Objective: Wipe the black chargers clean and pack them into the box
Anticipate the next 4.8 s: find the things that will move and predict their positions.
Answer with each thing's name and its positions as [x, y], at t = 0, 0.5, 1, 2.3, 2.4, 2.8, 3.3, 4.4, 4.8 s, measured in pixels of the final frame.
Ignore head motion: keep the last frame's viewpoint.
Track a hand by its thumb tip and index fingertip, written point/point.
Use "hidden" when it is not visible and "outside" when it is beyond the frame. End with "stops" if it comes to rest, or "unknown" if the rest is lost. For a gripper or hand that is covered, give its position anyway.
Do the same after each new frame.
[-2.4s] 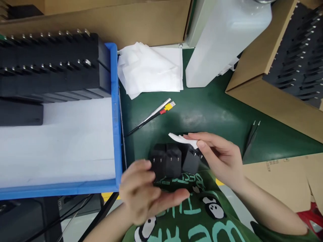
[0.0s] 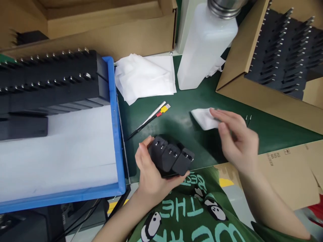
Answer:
black charger: [158, 149] [157, 155] hidden outside outside hidden hidden hidden hidden
black charger: [171, 157] [172, 160] outside [195, 175] [195, 171] hidden hidden hidden hidden
black charger: [184, 161] [186, 165] hidden [228, 180] [227, 176] hidden hidden hidden hidden
left hand: [181, 173]/[138, 140] [164, 167]/[168, 143] unknown
right hand: [230, 128]/[226, 114] [173, 167]/[173, 146] unknown

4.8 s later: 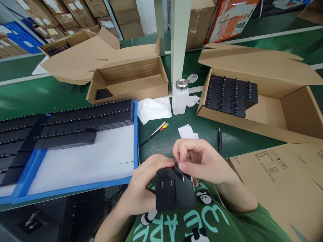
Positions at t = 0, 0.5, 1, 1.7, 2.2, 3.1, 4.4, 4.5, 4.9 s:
black charger: [166, 190] [161, 167] [166, 123] [162, 147] [162, 161] [161, 164] [161, 158] [161, 159] [166, 158]
black charger: [185, 188] [173, 155] [172, 117] [179, 144] [183, 160] [181, 162] [179, 157] [180, 157] [184, 156]
left hand: [174, 189]/[174, 167] [168, 167]/[164, 149] [161, 123]/[167, 114] [173, 150]/[171, 130] [176, 163]/[177, 141] [178, 167]/[174, 143] [177, 162]/[171, 138] [178, 163]/[172, 138] [184, 166]/[175, 140]
right hand: [177, 170]/[187, 167] [176, 168]/[168, 156] [184, 150]/[190, 154] [181, 178]/[169, 173] [186, 186]/[178, 153] [184, 196]/[198, 153] [186, 185]/[197, 154] [187, 187]/[198, 154] [188, 183]/[200, 148]

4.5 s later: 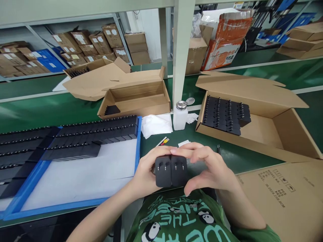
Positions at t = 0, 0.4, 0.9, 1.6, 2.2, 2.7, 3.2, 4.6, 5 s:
black charger: [163, 171] [167, 171] [169, 170] [175, 168] [180, 167] [169, 163] [119, 120] hidden hidden
black charger: [179, 171] [183, 170] [185, 168] [207, 173] [248, 128] hidden hidden hidden hidden
pair of black chargers: [64, 153] [64, 153] [64, 153] [64, 153] [64, 153] [64, 153] [64, 153] [97, 158] [107, 164]
pair of black chargers: [89, 151] [89, 151] [89, 151] [89, 151] [89, 151] [89, 151] [89, 151] [123, 148] [137, 152]
pair of black chargers: [76, 152] [76, 152] [76, 152] [76, 152] [76, 152] [76, 152] [76, 152] [110, 153] [122, 158]
left hand: [178, 177]/[173, 153] [183, 180]/[175, 154] [181, 179]/[175, 154] [180, 171]/[173, 148] [179, 174]/[180, 150] [169, 172]/[166, 148] [121, 175]/[102, 159] [93, 169]/[90, 149] [103, 172]/[100, 157]
right hand: [185, 199]/[195, 168] [187, 196]/[197, 163] [191, 196]/[195, 158] [204, 196]/[211, 153] [247, 129]/[250, 126] [223, 130]/[225, 117] [123, 129]/[113, 115] [118, 158]/[117, 141] [130, 166]/[124, 149]

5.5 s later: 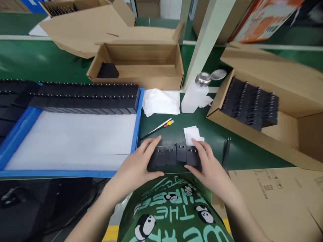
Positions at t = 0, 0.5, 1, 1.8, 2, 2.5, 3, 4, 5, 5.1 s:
pair of black chargers: [166, 156] [166, 157] [166, 156] [173, 175] [178, 189] [179, 199] [169, 189] [117, 60] [112, 61] [112, 61]
pair of black chargers: [181, 154] [182, 163] [185, 168] hidden hidden hidden hidden hidden [169, 158] [169, 158]
left hand: [161, 169]/[160, 138] [159, 168]/[158, 139] [159, 161]/[158, 136] [155, 175]/[159, 152] [158, 193]/[162, 173] [165, 232]/[160, 194] [157, 206]/[150, 175] [95, 125]/[42, 96] [101, 157]/[87, 139] [124, 166]/[113, 141]
right hand: [188, 162]/[191, 139] [186, 166]/[188, 136] [187, 164]/[186, 137] [183, 179]/[182, 153] [188, 199]/[192, 172] [190, 214]/[196, 191] [183, 213]/[193, 187] [98, 60]/[104, 50] unknown

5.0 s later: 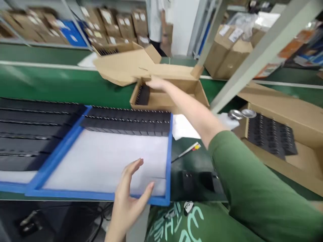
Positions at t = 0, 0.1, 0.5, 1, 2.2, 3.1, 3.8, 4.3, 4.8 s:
pair of black chargers: [216, 183] [216, 183] [216, 183] [247, 188] [260, 210] [222, 185] [212, 183] [171, 101] [152, 105]
pair of black chargers: [188, 182] [188, 182] [188, 182] [193, 197] [190, 203] [203, 185] [198, 181] stops
left hand: [149, 182]/[141, 164] [171, 194]/[163, 166] [201, 197]/[202, 167] [216, 193]/[219, 175] [212, 205]/[219, 181] [215, 195]/[220, 163] [185, 199]/[176, 166] [149, 189]/[144, 168] unknown

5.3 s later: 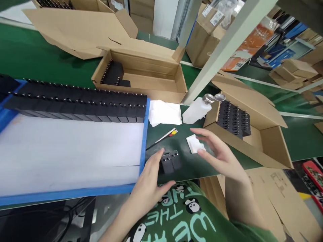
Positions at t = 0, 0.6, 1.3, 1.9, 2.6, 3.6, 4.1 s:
small white wipe: [195, 144] [203, 146] [208, 162] [187, 164] [186, 163] [195, 141] [195, 141]
black tweezers: [218, 158] [218, 158] [218, 158] [218, 158] [218, 158] [234, 185] [221, 198]
pair of black chargers: [171, 162] [177, 168] stops
left hand: [168, 178]/[163, 150] [183, 176]/[175, 146] [176, 174]/[173, 146] [180, 174]/[174, 147] [180, 174]/[174, 147] [178, 170]/[176, 155] [176, 169]/[178, 154]
right hand: [199, 149]/[194, 133] [209, 152]/[206, 148] [206, 168]/[200, 158] [193, 182]/[182, 176] [191, 179]/[183, 177] [212, 172]/[217, 164] [196, 178]/[197, 174]

